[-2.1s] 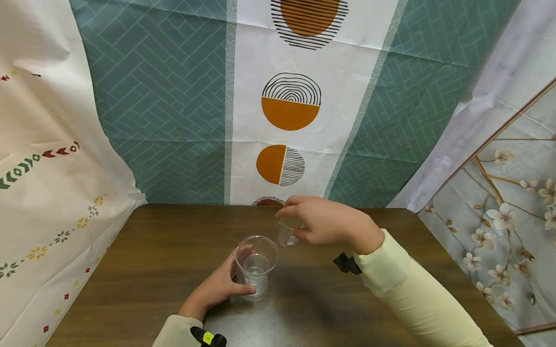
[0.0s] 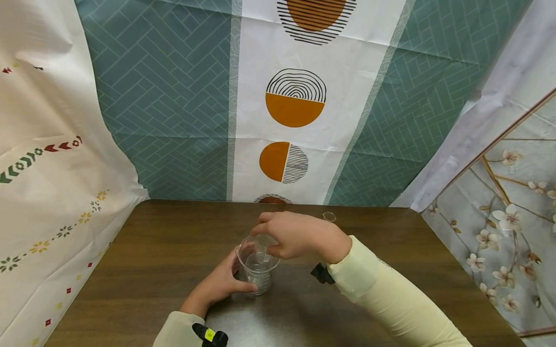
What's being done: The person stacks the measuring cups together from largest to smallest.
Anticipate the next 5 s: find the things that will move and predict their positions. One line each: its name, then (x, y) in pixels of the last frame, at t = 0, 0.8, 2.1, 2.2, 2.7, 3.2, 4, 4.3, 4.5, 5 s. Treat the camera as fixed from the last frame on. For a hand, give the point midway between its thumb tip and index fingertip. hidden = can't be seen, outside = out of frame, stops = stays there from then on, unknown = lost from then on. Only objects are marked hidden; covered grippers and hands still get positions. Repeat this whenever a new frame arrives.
small clear plastic measuring cup: (262, 246) (258, 257) (257, 263) (257, 263) (256, 266) (256, 267) (257, 269) stops
right hand: (256, 245) (254, 255) (250, 264) stops

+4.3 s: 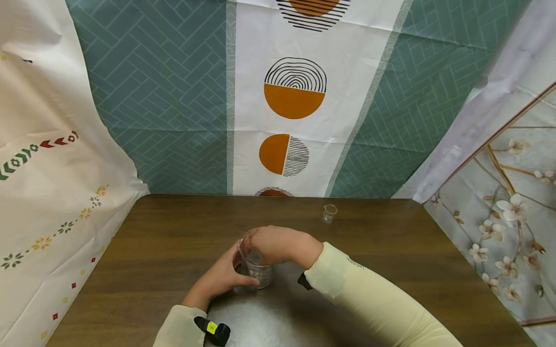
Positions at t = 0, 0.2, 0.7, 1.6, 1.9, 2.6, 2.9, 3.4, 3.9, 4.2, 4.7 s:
right hand: (250, 261) (250, 261) (250, 261) (250, 261) (250, 261) (250, 261) (250, 261) (250, 260) (251, 255) (253, 254) (259, 248)

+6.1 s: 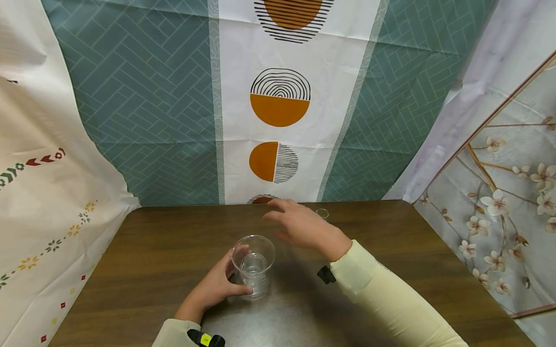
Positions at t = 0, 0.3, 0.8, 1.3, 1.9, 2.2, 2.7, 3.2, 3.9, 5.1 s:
right hand: (268, 227) (270, 223) (274, 218) (277, 215) (281, 209) (283, 208) (287, 206) (291, 204) (296, 203) (304, 205)

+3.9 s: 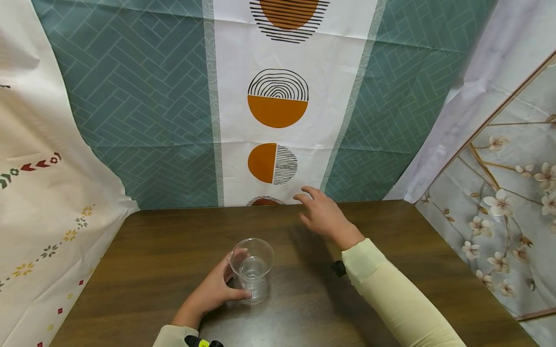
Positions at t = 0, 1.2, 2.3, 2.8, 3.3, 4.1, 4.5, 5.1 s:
right hand: (295, 206) (304, 207) (310, 209) (312, 211) (315, 212) stops

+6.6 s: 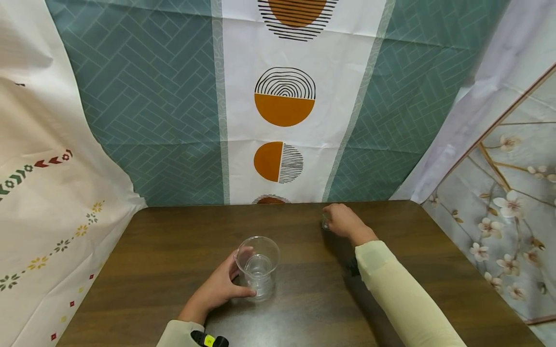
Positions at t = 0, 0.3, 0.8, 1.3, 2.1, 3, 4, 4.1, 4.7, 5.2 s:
tiny clear plastic measuring cup: (327, 220) (325, 220) (323, 221) (320, 220) (314, 220) (309, 221) (304, 220) (303, 221) (299, 222) (295, 225)
right hand: (323, 215) (322, 215) (320, 215) (315, 215) (308, 215) (304, 216) (298, 216) (297, 216) (294, 218) (291, 220)

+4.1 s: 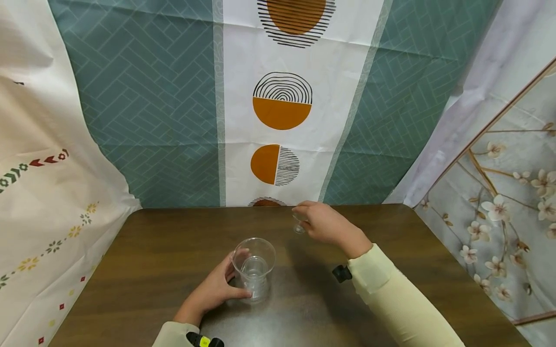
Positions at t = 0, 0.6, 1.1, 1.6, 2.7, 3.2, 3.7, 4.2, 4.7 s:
tiny clear plastic measuring cup: (299, 223) (295, 224) (291, 226) (288, 228) (275, 234) (268, 238) (262, 244) (258, 249) (257, 252)
right hand: (294, 218) (291, 219) (287, 222) (283, 224) (269, 232) (262, 236) (257, 242) (254, 247) (253, 249)

